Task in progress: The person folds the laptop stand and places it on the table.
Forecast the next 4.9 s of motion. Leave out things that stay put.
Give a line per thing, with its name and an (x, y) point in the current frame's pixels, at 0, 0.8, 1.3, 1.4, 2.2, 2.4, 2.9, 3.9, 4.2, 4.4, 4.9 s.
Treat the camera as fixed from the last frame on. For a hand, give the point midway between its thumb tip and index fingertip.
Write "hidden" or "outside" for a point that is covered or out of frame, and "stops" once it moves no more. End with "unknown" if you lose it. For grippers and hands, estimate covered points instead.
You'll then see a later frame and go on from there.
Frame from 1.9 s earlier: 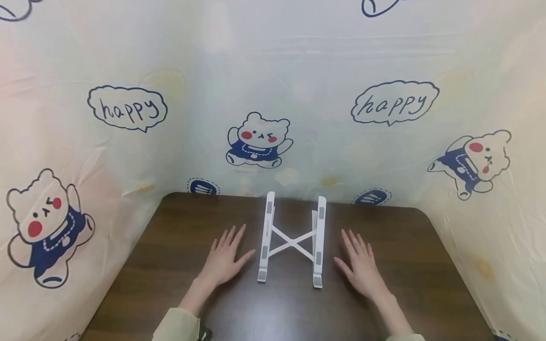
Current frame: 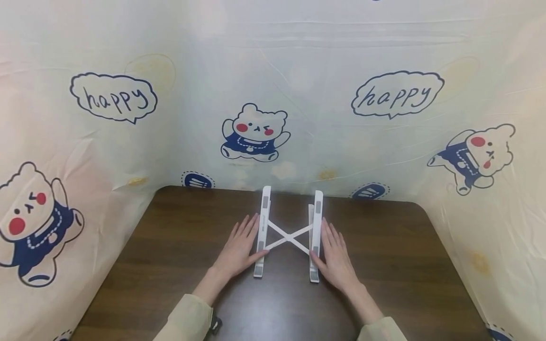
right hand: (309, 238) (308, 236) (309, 234) (309, 234) (308, 233) (309, 233) (300, 233) stops

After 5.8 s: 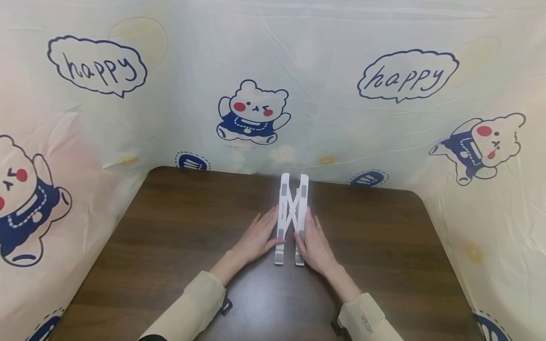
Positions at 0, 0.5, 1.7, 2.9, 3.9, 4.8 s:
left hand: (274, 223) (276, 225) (279, 226) (273, 250) (276, 250) (277, 247)
right hand: (293, 221) (290, 220) (290, 222) (291, 247) (292, 246) (293, 244)

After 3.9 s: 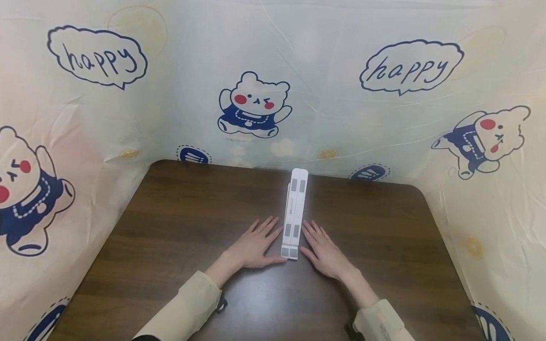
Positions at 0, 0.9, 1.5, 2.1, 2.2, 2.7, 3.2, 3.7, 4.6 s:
right hand: (293, 239) (294, 237) (295, 233) (296, 233) (296, 233) (295, 237) (291, 246) (290, 248) (289, 252)

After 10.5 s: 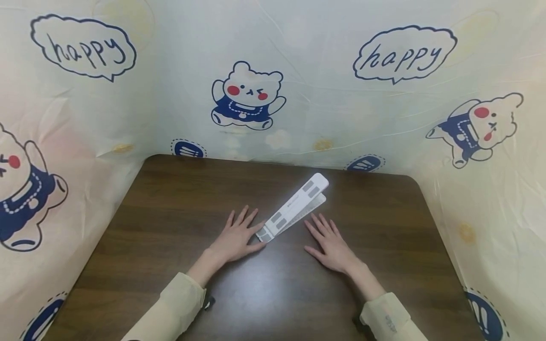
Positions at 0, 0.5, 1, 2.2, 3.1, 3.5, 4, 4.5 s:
left hand: (258, 232) (254, 231) (252, 235) (254, 231) (252, 229) (249, 227) (247, 223) (245, 218)
right hand: (297, 235) (305, 228) (314, 219) (319, 209) (315, 207) unknown

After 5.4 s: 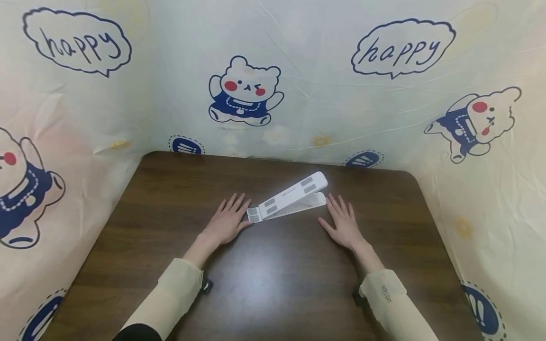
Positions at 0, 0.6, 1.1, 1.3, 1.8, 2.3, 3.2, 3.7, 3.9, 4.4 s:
left hand: (243, 212) (242, 209) (241, 210) (240, 216) (242, 218) (243, 216) (243, 214) (242, 224) stops

